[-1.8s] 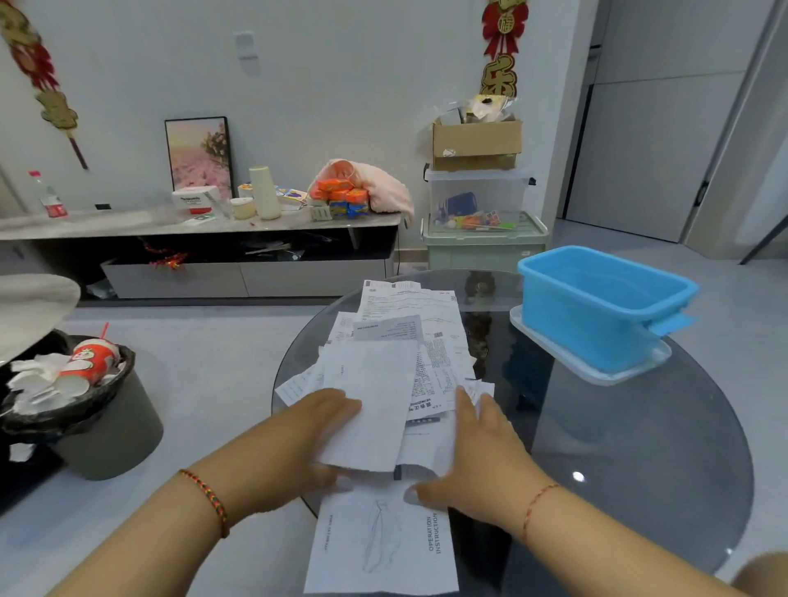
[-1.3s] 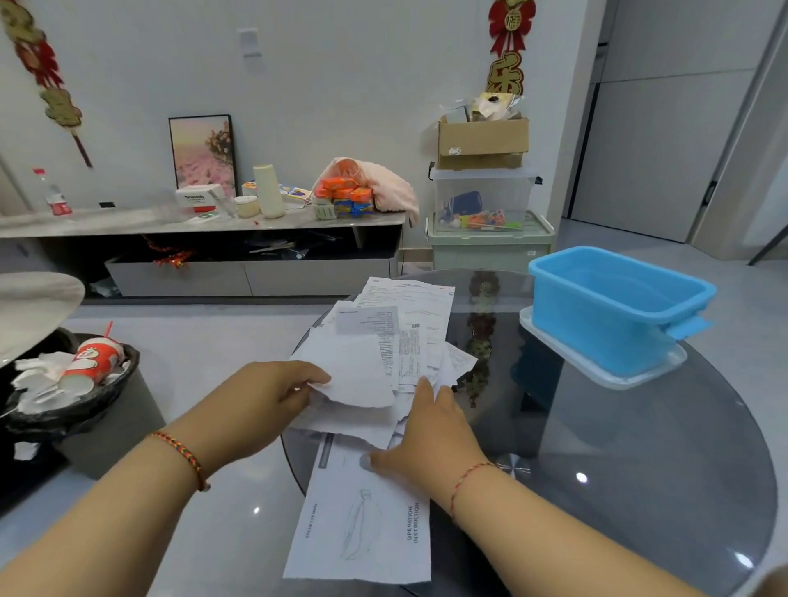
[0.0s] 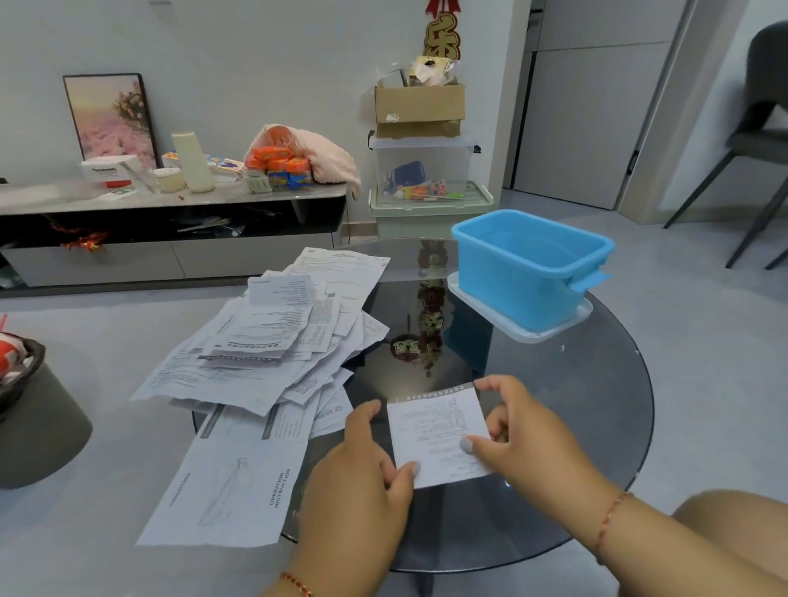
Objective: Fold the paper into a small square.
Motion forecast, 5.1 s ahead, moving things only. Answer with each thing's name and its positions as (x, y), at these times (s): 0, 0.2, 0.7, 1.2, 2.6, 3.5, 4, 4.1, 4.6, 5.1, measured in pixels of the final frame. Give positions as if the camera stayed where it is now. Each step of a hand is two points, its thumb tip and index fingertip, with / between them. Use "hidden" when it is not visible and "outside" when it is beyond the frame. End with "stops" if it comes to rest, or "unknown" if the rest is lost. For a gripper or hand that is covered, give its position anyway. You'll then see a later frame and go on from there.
small printed slip with dark border strip: (437, 437) (439, 438) (435, 438) (432, 428) (440, 418) (455, 376) (464, 356) stops
white printed receipt: (265, 320) (265, 320) (265, 320) (265, 320) (265, 320) (265, 320) (261, 313) (261, 312) (369, 328) (456, 411)
left hand: (419, 452)/(379, 386) (414, 463)/(424, 428) (435, 488)/(428, 463) (434, 484)/(432, 455) (425, 481)/(427, 468) (372, 402)/(368, 385) (273, 339)/(276, 320) (276, 340)/(278, 331) (376, 389)/(374, 389) (437, 483)/(432, 423)
right hand: (455, 435)/(466, 383) (453, 434)/(464, 395) (453, 482)/(447, 457) (457, 490)/(429, 419) (467, 456)/(456, 461) (454, 404)/(441, 373) (451, 390)/(449, 350) (451, 393)/(450, 355) (433, 419)/(443, 347) (478, 464)/(480, 465)

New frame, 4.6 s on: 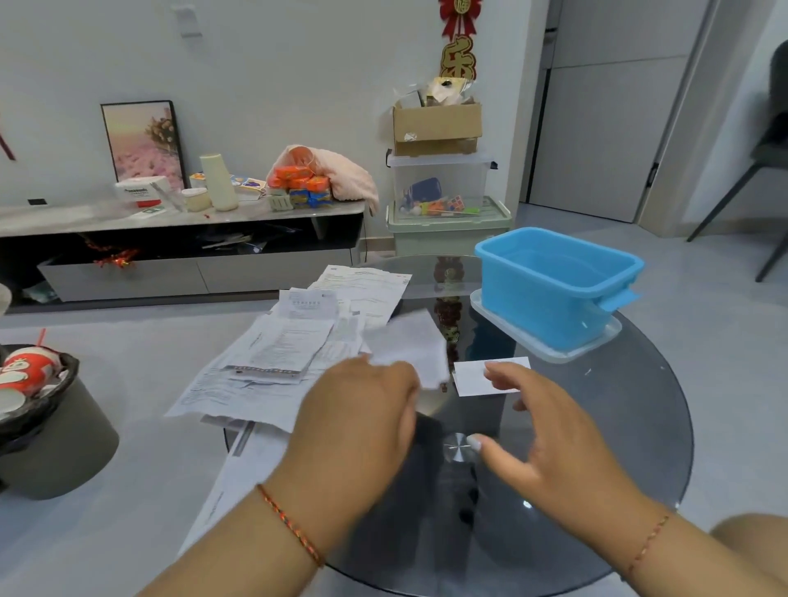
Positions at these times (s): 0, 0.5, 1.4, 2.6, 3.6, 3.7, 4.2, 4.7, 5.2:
white printed receipt: (406, 351) (485, 435) (488, 441) (479, 443) (474, 426) (475, 426) (476, 426) (476, 419) (486, 422)
left hand: (407, 410)/(406, 410) (470, 508)/(464, 445) (475, 441)/(466, 408) (489, 477)/(480, 447) (448, 420)/(450, 392) (446, 421)/(455, 399) (463, 425)/(453, 433) (467, 415)/(465, 416) (467, 401)/(462, 422)
right hand: (465, 441)/(473, 368) (510, 488)/(513, 489) (518, 439)/(513, 434) (519, 460)/(508, 457) (491, 404)/(499, 403) (487, 405)/(498, 399) (498, 429)/(482, 419) (494, 413)/(482, 412) (513, 402)/(511, 413)

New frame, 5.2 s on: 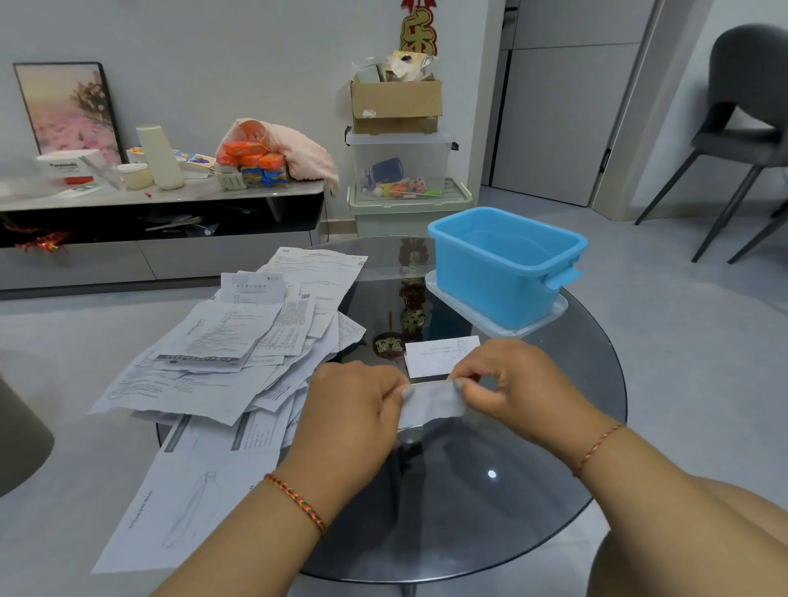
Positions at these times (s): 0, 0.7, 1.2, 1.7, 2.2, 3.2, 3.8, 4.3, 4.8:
white printed receipt: (431, 402) (451, 348) (442, 358) (432, 360) (443, 359) stops
white receipt with printed heading: (228, 325) (228, 325) (228, 325) (228, 325) (232, 322) (419, 409) (427, 432) (428, 439) (430, 441)
left hand: (411, 383)/(408, 404) (422, 350)/(425, 354) (426, 374)/(427, 375) (373, 356)/(376, 331) (234, 348)/(231, 334) (417, 463)/(425, 461) (395, 442)/(355, 394) (417, 440)/(410, 404) (430, 479)/(420, 411)
right hand: (460, 382)/(457, 393) (489, 356)/(469, 344) (469, 370)/(448, 356) (462, 365)/(441, 344) (462, 381)/(443, 367) (430, 452)/(411, 421) (446, 428)/(453, 394) (437, 433)/(441, 378) (435, 479)/(420, 415)

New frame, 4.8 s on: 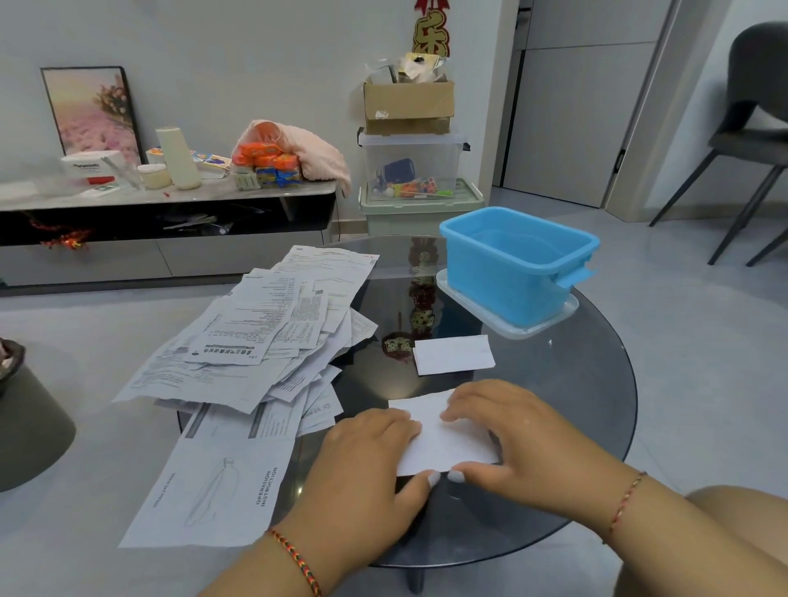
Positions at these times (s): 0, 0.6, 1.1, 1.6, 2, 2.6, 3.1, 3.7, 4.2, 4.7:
white receipt with printed heading: (440, 433) (438, 427) (434, 425) (432, 431) (434, 423) (449, 332) (450, 356) (450, 360) stops
left hand: (439, 469)/(430, 404) (422, 429)/(424, 441) (414, 422)/(411, 380) (411, 423)/(420, 385) (401, 429)/(414, 425) (418, 335)/(416, 337) (422, 342)/(413, 341) (401, 329)/(380, 313) (263, 352)/(237, 347) (236, 354)/(246, 366)
right hand: (444, 469)/(430, 408) (459, 426)/(456, 436) (446, 418)/(459, 399) (431, 434)/(444, 420) (434, 435)/(435, 415) (490, 331)/(499, 332) (484, 350)/(489, 346) (490, 336)/(500, 333) (470, 356)/(475, 346) (469, 356)/(473, 349)

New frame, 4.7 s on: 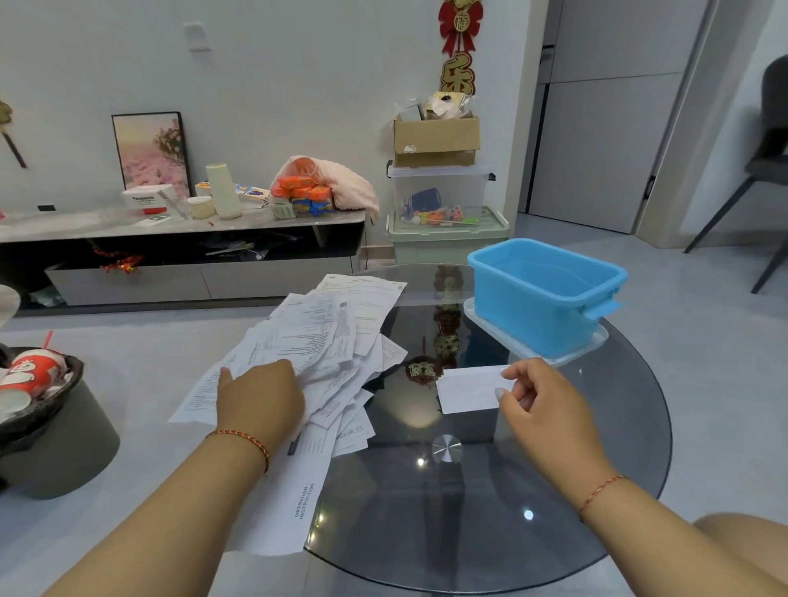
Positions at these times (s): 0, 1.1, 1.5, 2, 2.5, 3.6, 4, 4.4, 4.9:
white receipt with barcode: (293, 338) (451, 386) (447, 407) (462, 466) (464, 469) (464, 469) (453, 471) (462, 462) (466, 445)
left hand: (277, 376)/(286, 387) (443, 417)/(403, 398) (420, 412)/(426, 425) (436, 459)/(440, 456) (462, 493)/(459, 494) (446, 495)/(442, 503) (444, 494)/(425, 509) (446, 493)/(428, 499) (434, 443)/(431, 461)
right hand: (498, 385)/(501, 377) (475, 394)/(474, 406) (476, 408)/(498, 372) (490, 524)/(467, 494) (483, 497)/(473, 499) (469, 478)/(468, 457) (465, 491)/(477, 495) (446, 469)/(466, 443) (462, 420)/(464, 422)

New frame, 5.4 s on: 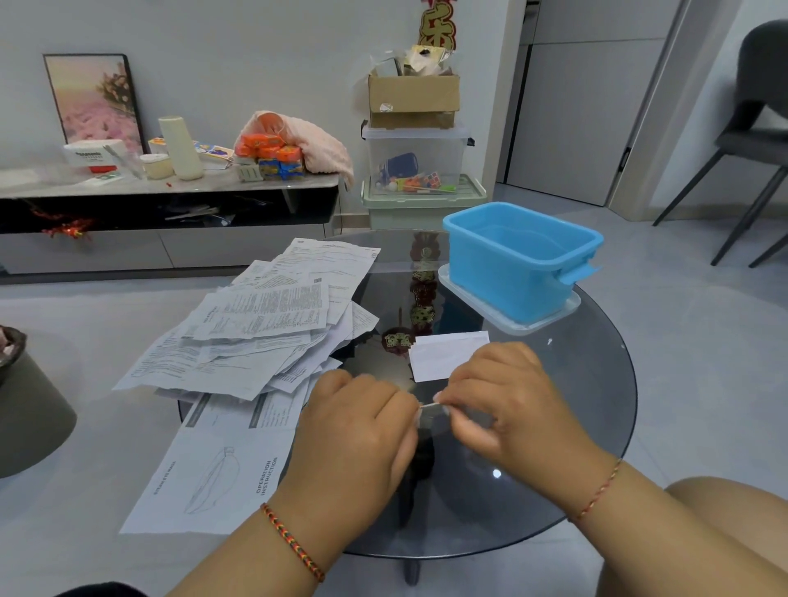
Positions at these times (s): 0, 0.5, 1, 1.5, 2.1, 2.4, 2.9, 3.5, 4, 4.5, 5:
white receipt with barcode: (430, 406) (464, 342) (449, 357) (453, 372) stops
creased printed leaflet: (259, 311) (259, 311) (259, 311) (274, 307) (396, 321) (446, 445) (443, 511) (443, 486) (428, 439) (424, 445) (423, 442)
left hand: (407, 405)/(400, 419) (431, 375)/(433, 360) (393, 348)/(384, 347) (281, 322)/(283, 339) (365, 297)/(393, 289) (377, 385)/(371, 349) (392, 466)/(410, 467) (403, 521)/(416, 484) (394, 460)/(383, 458) (393, 465)/(389, 437) (464, 562)/(436, 486)
right hand: (448, 400)/(443, 404) (489, 346)/(478, 339) (476, 360)/(471, 347) (467, 363)/(462, 343) (463, 366)/(478, 304) (468, 403)/(479, 346) outside/(416, 501) (494, 516)/(471, 479) (463, 419)/(484, 419) (456, 418)/(452, 414) (431, 421)/(419, 385)

